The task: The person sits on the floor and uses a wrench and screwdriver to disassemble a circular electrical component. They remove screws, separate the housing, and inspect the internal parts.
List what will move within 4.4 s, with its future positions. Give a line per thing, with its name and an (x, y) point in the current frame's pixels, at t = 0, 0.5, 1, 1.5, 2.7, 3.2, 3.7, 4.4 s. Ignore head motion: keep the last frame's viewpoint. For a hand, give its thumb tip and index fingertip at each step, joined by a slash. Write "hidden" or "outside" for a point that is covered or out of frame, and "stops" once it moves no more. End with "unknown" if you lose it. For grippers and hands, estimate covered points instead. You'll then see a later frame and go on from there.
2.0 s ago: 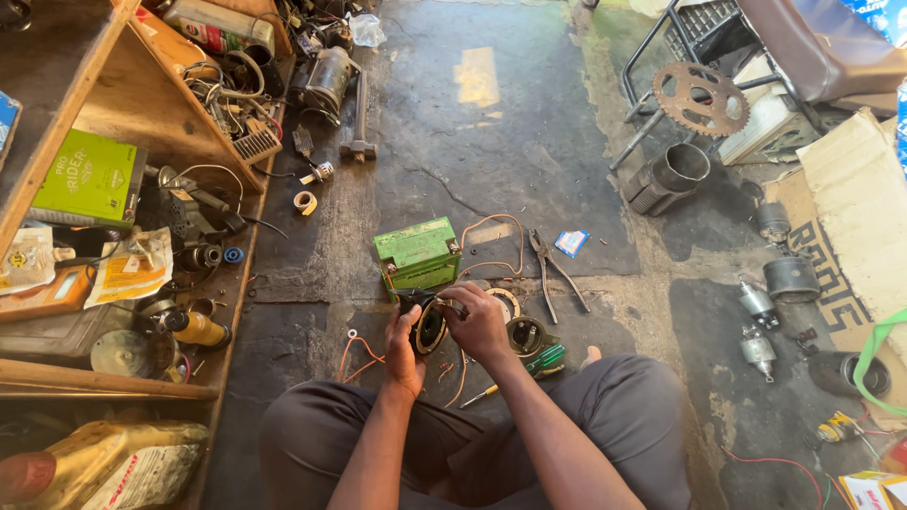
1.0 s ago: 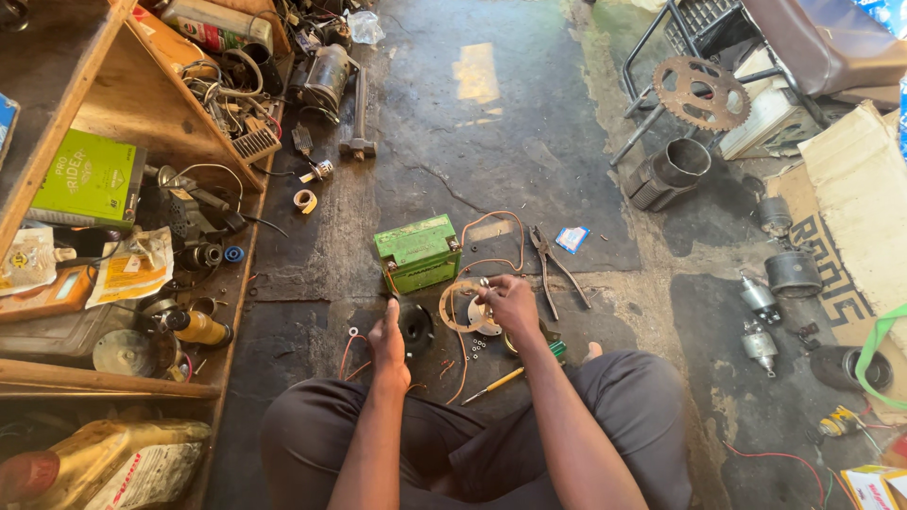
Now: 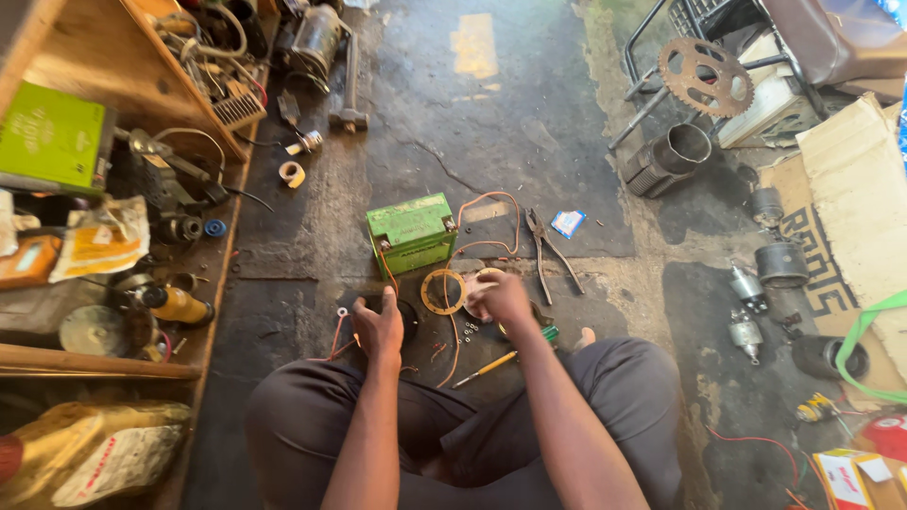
round brass horn body: (517, 319) (517, 319) (517, 319) (506, 312) (399, 290) (400, 293) (395, 294) (411, 299)
small silver wrench: hidden (435, 339) (432, 346) (432, 346) hidden hidden (427, 339) (494, 316)
left hand: (388, 287)/(359, 298) (369, 277)/(364, 272) (358, 279)/(368, 273) (433, 285)/(438, 281) (360, 274)/(400, 257) (370, 277)/(400, 258) (362, 279)/(391, 261) (382, 283)/(408, 266)
right hand: (480, 298)/(475, 278) (438, 342)/(449, 330) (528, 298)/(509, 279) (513, 300)/(500, 286) (433, 369)/(442, 354) (428, 358)/(431, 341) (442, 361)/(446, 340) (498, 318)/(486, 325)

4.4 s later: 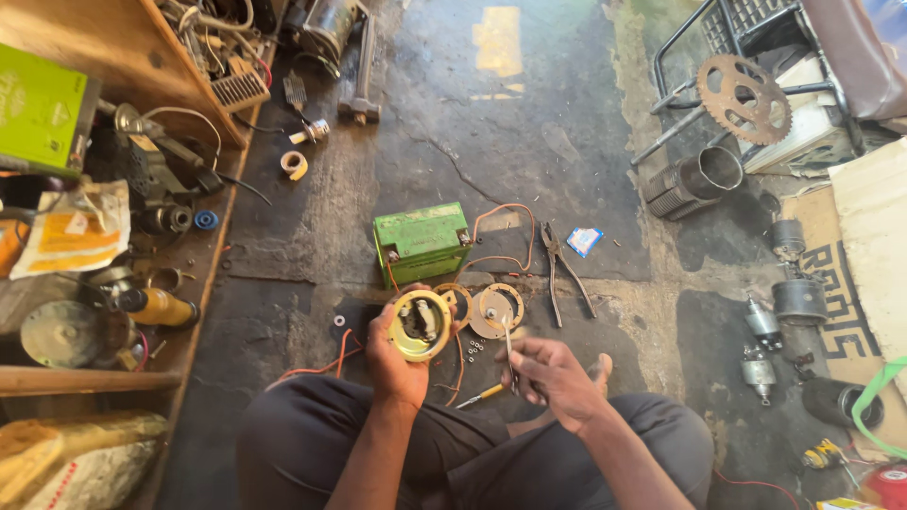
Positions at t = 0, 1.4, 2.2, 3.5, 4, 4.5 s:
round brass horn body: (419, 324) (485, 351) (485, 371) stops
small silver wrench: (510, 351) (477, 381) (536, 337) (541, 378) (544, 382) (541, 385)
left hand: (389, 306)/(419, 288) (460, 350)/(486, 326) (487, 336)/(491, 344) (463, 322)/(492, 324) (463, 322)/(494, 322) (462, 325)/(501, 329)
right hand: (513, 353)/(499, 358) (485, 370)/(472, 389) (553, 350)/(536, 330) (505, 354)/(506, 338) (508, 354)/(507, 337) (506, 360)/(504, 349)

